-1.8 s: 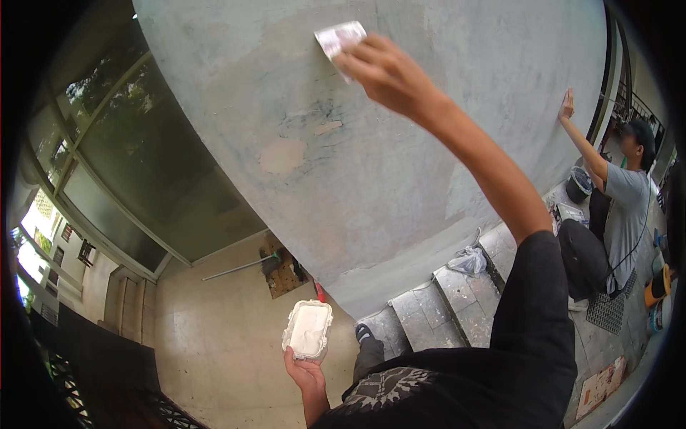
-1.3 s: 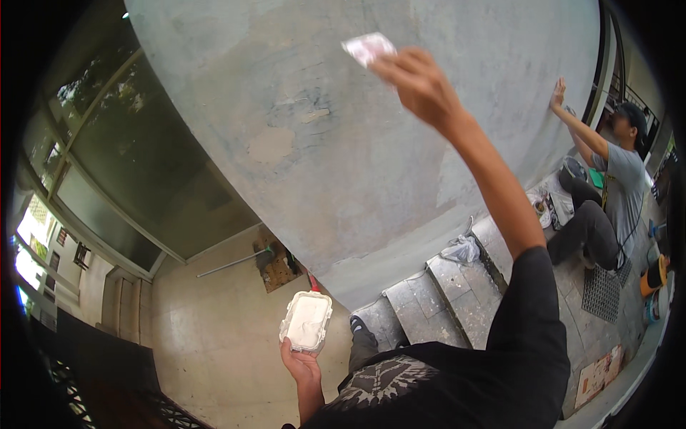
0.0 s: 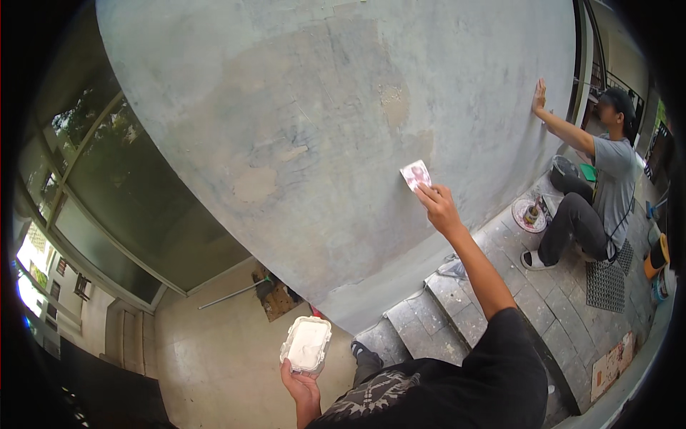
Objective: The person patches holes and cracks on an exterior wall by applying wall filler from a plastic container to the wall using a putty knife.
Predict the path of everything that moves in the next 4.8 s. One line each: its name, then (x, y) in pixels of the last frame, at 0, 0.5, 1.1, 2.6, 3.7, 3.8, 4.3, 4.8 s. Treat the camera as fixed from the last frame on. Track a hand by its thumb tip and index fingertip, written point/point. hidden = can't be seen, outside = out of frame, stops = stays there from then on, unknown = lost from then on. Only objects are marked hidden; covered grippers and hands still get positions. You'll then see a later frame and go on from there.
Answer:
metal putty knife: (417, 178) (382, 82) (428, 135) (431, 154) (435, 131) (433, 119) (442, 139) (434, 164)
plastic container of wall filler: (307, 344) (308, 342) (305, 339) (306, 338) (317, 334) (318, 335) stops
left hand: (284, 362)/(288, 349) (286, 360)/(292, 347) (281, 356)/(288, 342) (285, 356)/(292, 344) (292, 349)/(297, 336) (293, 350)/(299, 337) stops
right hand: (427, 199)/(417, 190) (399, 105)/(385, 95) (446, 155)/(433, 143) (443, 176)/(430, 165) (449, 151)/(439, 138) (445, 142)/(436, 128) (457, 160)/(445, 149) (449, 180)/(436, 171)

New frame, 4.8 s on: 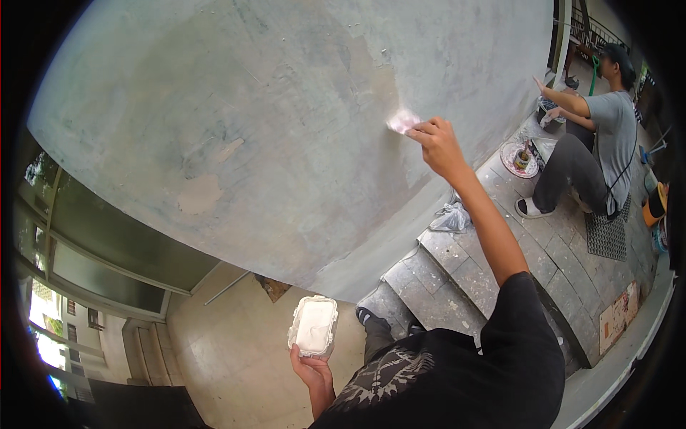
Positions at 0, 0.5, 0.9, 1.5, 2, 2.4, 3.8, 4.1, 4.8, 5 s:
metal putty knife: (405, 123) (351, 58) (392, 132) (312, 63) (260, 37) (330, 151) (341, 204) (280, 205) (343, 218) (426, 169)
plastic container of wall filler: (314, 326) (315, 320) (310, 324) (308, 329) (310, 326) (319, 335) (317, 321) (319, 322) (320, 313) (320, 310)
left hand: (292, 346)/(296, 332) (293, 340)/(296, 326) (289, 345)/(292, 332) (293, 354)/(293, 340) (293, 350)/(293, 336) (304, 356)/(304, 343) (295, 338)/(298, 320) (297, 336)/(300, 320) (296, 324)/(301, 307) (295, 320)/(301, 302)
right hand: (425, 139)/(409, 130) (375, 86)/(355, 74) (411, 145)/(391, 134) (334, 88)/(307, 81) (297, 46)/(269, 46) (341, 150)/(325, 145) (363, 218)/(344, 213) (318, 223)/(284, 227) (355, 234)/(355, 216) (456, 192)/(449, 178)

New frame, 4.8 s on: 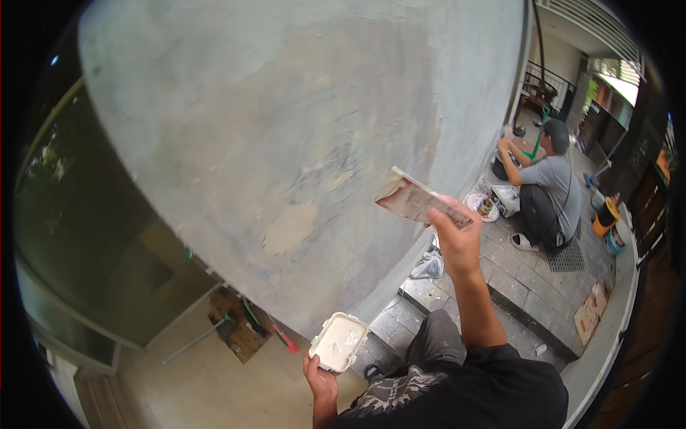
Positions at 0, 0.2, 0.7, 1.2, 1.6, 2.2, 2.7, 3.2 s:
metal putty knife: (418, 201) (459, 174) (472, 159) (435, 168) (447, 107) (445, 93) (448, 100) (441, 101)
left hand: (315, 357)/(314, 341) (315, 350)/(316, 334) (309, 351)/(312, 334) stops
right hand: (428, 212)/(427, 198) (481, 185)/(473, 179) (469, 172)/(472, 162) (443, 193)/(438, 179) (460, 133)/(453, 119) (453, 124)/(449, 108) (458, 129)/(451, 115) (458, 120)/(446, 111)

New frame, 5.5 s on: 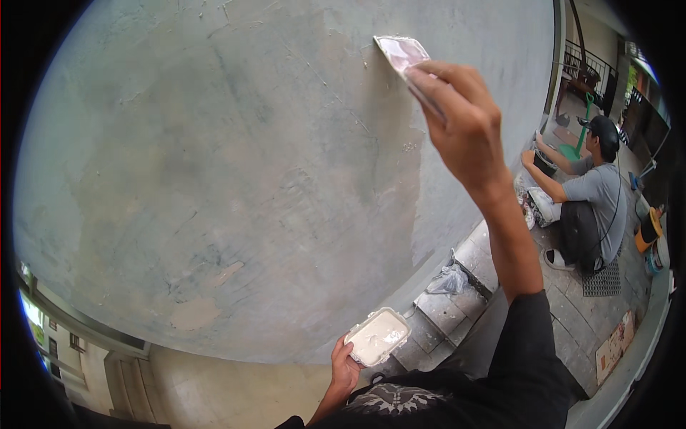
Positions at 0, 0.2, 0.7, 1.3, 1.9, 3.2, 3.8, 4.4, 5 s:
metal putty knife: (407, 62) (410, 143) (419, 177) (415, 167) (420, 153) (402, 128) (424, 115) (412, 84) (439, 101)
plastic container of wall filler: (377, 337) (375, 339) (372, 345) (363, 350) (364, 352) (365, 351) (358, 357) (352, 359) (359, 355)
right hand: (432, 102)/(418, 73) (424, 176)/(411, 157) (432, 206)/(422, 191) (419, 196)/(411, 183) (436, 177)/(420, 169) (431, 142)/(412, 132) (445, 138)/(431, 125) (440, 106)/(423, 93) (447, 132)/(440, 116)

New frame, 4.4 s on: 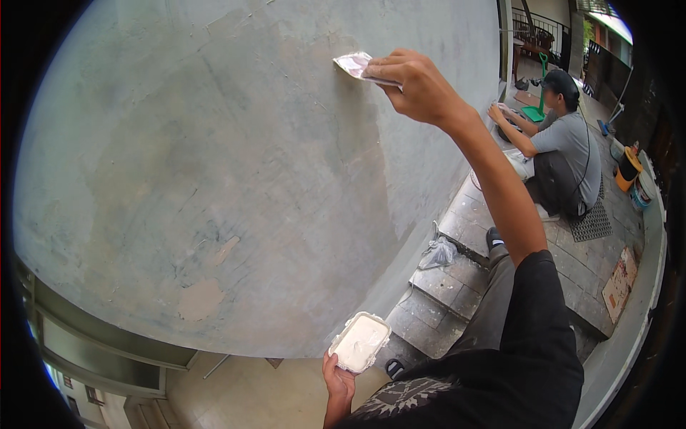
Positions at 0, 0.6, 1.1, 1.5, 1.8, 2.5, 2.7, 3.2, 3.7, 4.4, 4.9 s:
metal putty knife: (358, 66) (385, 77) (397, 116) (403, 79) (391, 82) (385, 130) (414, 169) (379, 93) (387, 52) (389, 85) (397, 204)
plastic container of wall filler: (360, 342) (366, 337) (362, 334) (363, 336) (364, 332) (352, 343) (353, 344) (347, 350) (350, 346) (352, 342) (349, 348)
left hand: (334, 355)/(336, 341) (340, 347)/(344, 333) (336, 346)/(340, 332) (338, 347)/(341, 332) (338, 343)/(343, 329) (327, 357)/(331, 342) (326, 355)/(329, 341) (321, 363)/(325, 348) (323, 360)/(327, 345) (324, 355)/(328, 340) (322, 362)/(326, 348)
right hand: (387, 80)/(369, 72) (398, 103)/(388, 89) (410, 133)/(407, 122) (401, 75)/(407, 67) (383, 78)/(388, 74) (387, 146)/(384, 139) (415, 170)/(412, 165) (400, 119)/(383, 106) (411, 76)/(400, 64) (417, 111)/(399, 98) (416, 215)/(401, 205)

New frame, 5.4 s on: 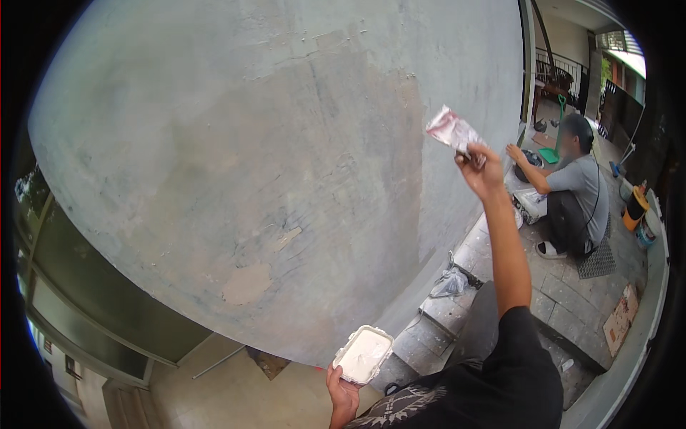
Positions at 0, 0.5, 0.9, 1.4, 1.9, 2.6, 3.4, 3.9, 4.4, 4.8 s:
metal putty knife: (452, 132) (430, 159) (420, 127) (439, 121) (424, 151) (407, 79) (402, 112) (396, 93) (414, 73) (421, 94)
right hand: (470, 146)/(467, 145) (443, 170)/(442, 174) (433, 136)/(432, 140) (452, 131)/(451, 131) (437, 161)/(435, 160) (430, 91)/(424, 91) (425, 134)/(412, 118) (419, 118)/(405, 107) (431, 97)/(421, 81) (438, 112)/(427, 98)

